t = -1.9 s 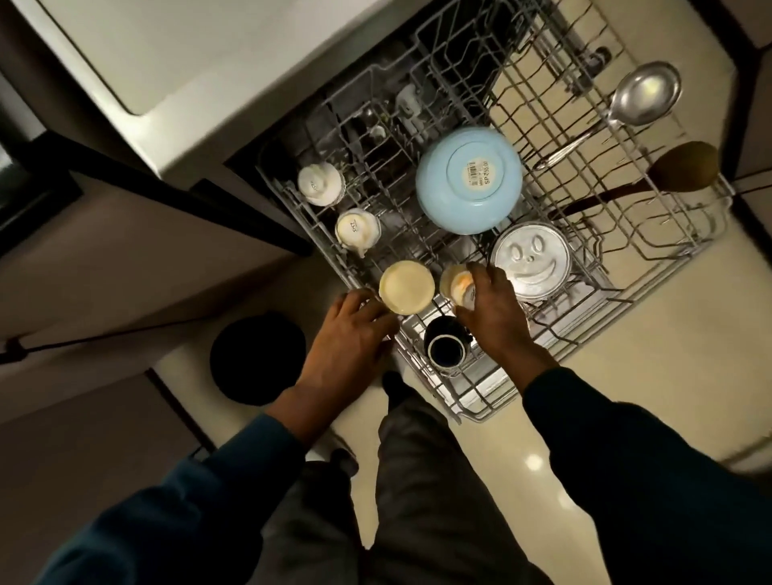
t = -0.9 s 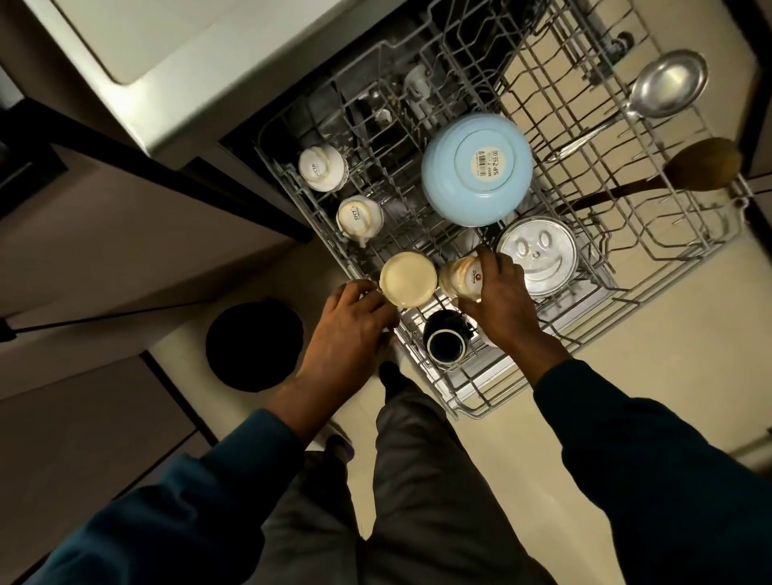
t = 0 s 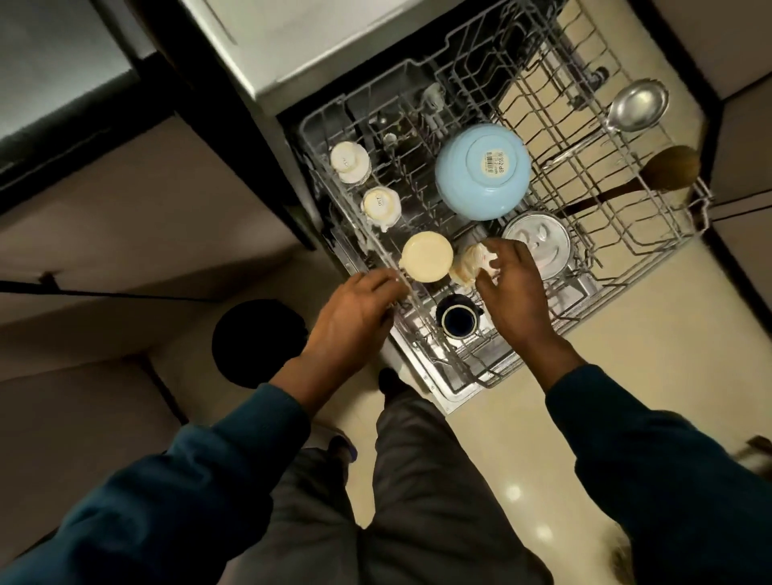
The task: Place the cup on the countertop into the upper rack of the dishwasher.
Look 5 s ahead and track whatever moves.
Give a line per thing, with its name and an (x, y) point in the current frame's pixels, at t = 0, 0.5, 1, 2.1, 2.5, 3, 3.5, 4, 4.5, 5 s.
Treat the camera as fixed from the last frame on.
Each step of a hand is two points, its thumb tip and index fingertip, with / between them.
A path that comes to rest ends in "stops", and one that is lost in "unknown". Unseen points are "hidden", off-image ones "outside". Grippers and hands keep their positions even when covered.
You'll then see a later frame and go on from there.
white teacup with patterned rim: hidden hidden outside outside outside hidden outside outside (129, 409) (473, 477)
left hand: (388, 311)/(406, 290) (197, 388)/(205, 345) outside unknown
right hand: (481, 274)/(485, 241) (302, 344)/(282, 313) outside outside outside unknown

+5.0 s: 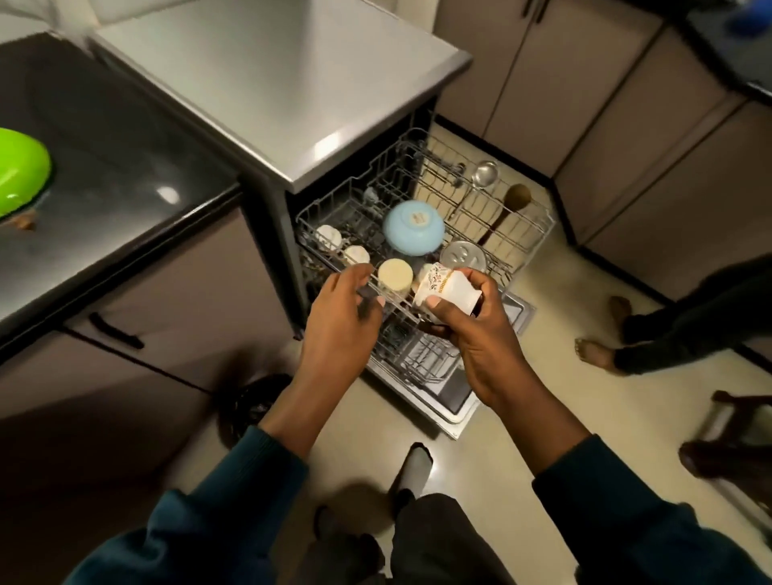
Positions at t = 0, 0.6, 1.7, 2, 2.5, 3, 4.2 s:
white teacup with patterned rim: (446, 292) (556, 296) (563, 258) (566, 252) (523, 243) (437, 225) (384, 247)
left hand: (377, 294)/(372, 260) (476, 308)/(477, 286) (537, 316)/(528, 302) (534, 313)/(515, 304) (509, 305)/(502, 289) (443, 258)/(440, 251) (375, 260)/(348, 241)
right hand: (429, 305)/(453, 273) (544, 301)/(565, 277) (556, 265)/(571, 243) (557, 258)/(569, 237) (519, 255)/(525, 224) (440, 240)/(436, 207) (397, 255)/(384, 234)

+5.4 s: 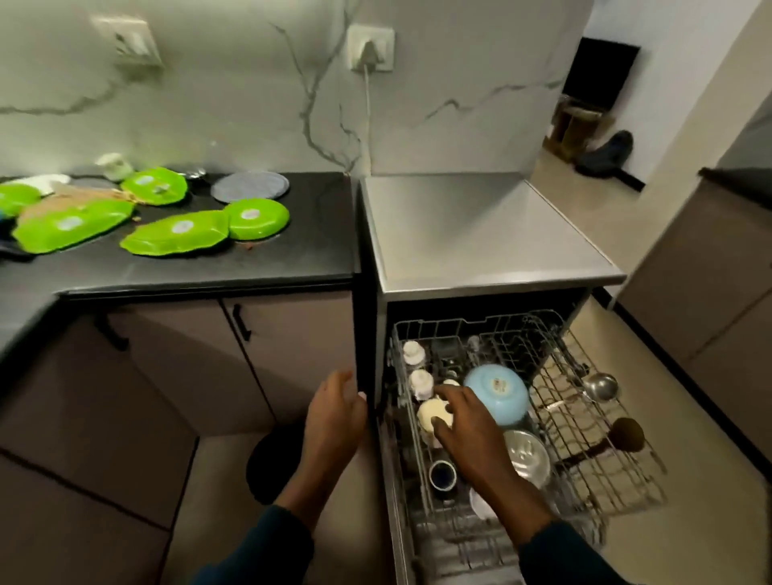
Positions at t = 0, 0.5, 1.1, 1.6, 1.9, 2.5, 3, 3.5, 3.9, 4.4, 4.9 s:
white teacup with branch design: (115, 166) (115, 166) (115, 166) (115, 166) (115, 166) (115, 166) (112, 165) (104, 161) (114, 144) (138, 146) (191, 189)
left hand: (361, 392)/(351, 371) (154, 322)/(148, 305) (37, 280)/(28, 266) (52, 237)/(41, 226) (68, 219)/(61, 211) (68, 171)/(63, 166) (71, 161)/(74, 156) (60, 163)/(57, 153) (57, 152)/(54, 141) (95, 151)/(92, 140) (141, 184)/(138, 172)
right hand: (436, 422)/(432, 390) (248, 335)/(246, 309) (134, 271)/(126, 250) (136, 227)/(127, 208) (141, 213)/(131, 196) (116, 182)/(116, 168) (110, 175)/(125, 159) (96, 167)/(108, 149) (115, 128)/(111, 134) (118, 144)/(142, 137) (178, 176)/(197, 175)

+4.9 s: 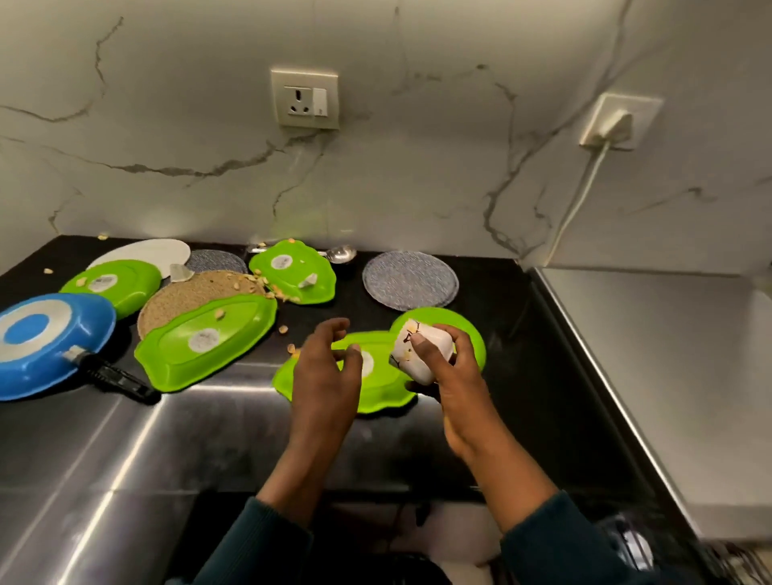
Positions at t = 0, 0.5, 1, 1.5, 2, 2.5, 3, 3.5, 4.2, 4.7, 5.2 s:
white teacup with branch design: (422, 351) outside outside hidden hidden outside outside outside (669, 575) outside outside
left hand: (355, 345)/(349, 321) (449, 551)/(449, 514) outside outside outside outside outside outside outside outside outside
right hand: (416, 338)/(428, 326) outside/(539, 570) outside unknown

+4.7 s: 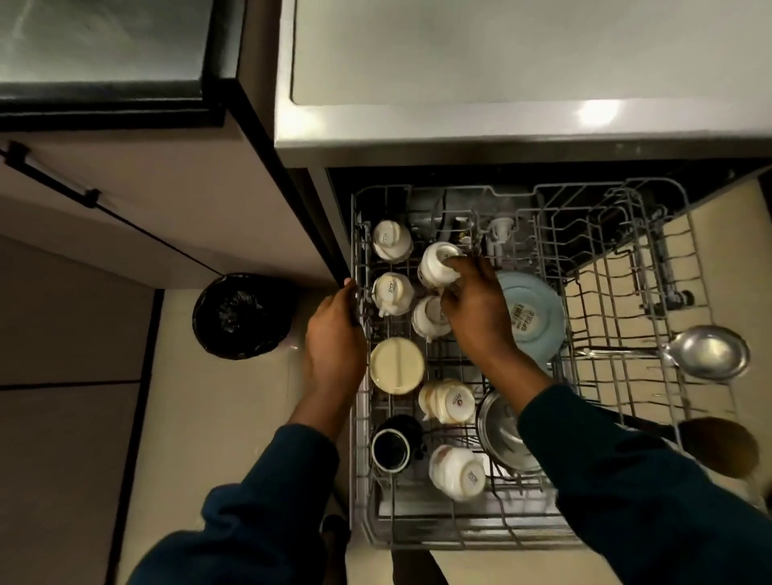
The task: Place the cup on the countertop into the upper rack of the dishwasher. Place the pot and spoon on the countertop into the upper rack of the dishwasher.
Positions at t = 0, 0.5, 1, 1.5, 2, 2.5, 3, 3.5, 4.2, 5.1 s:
left hand: (347, 312)/(350, 281) (361, 439)/(364, 403) outside unknown
right hand: (447, 293)/(446, 259) (420, 449)/(411, 421) outside outside unknown

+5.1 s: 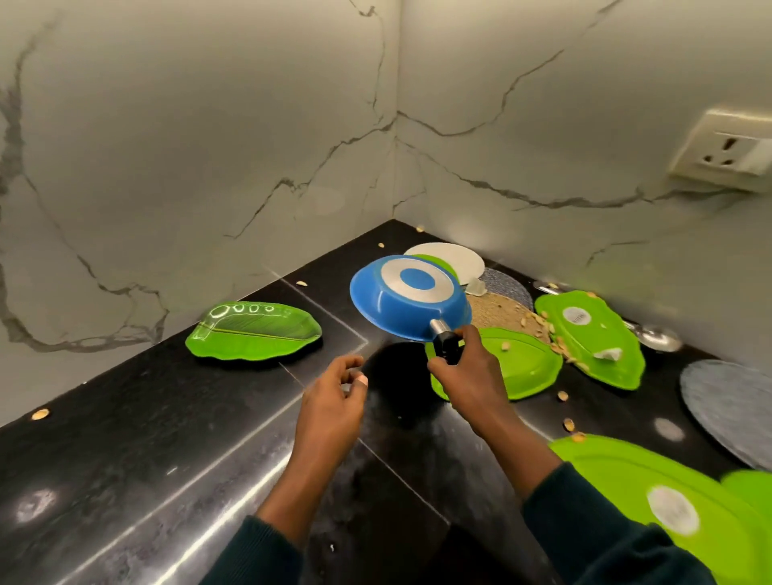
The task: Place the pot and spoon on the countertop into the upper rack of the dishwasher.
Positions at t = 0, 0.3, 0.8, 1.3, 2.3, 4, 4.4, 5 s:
blue pan with black handle: (410, 297) (473, 375) outside hidden hidden hidden hidden hidden
left hand: (363, 373)/(365, 357) (415, 474)/(422, 447) outside unknown
right hand: (433, 360)/(448, 341) (493, 483)/(519, 452) outside unknown

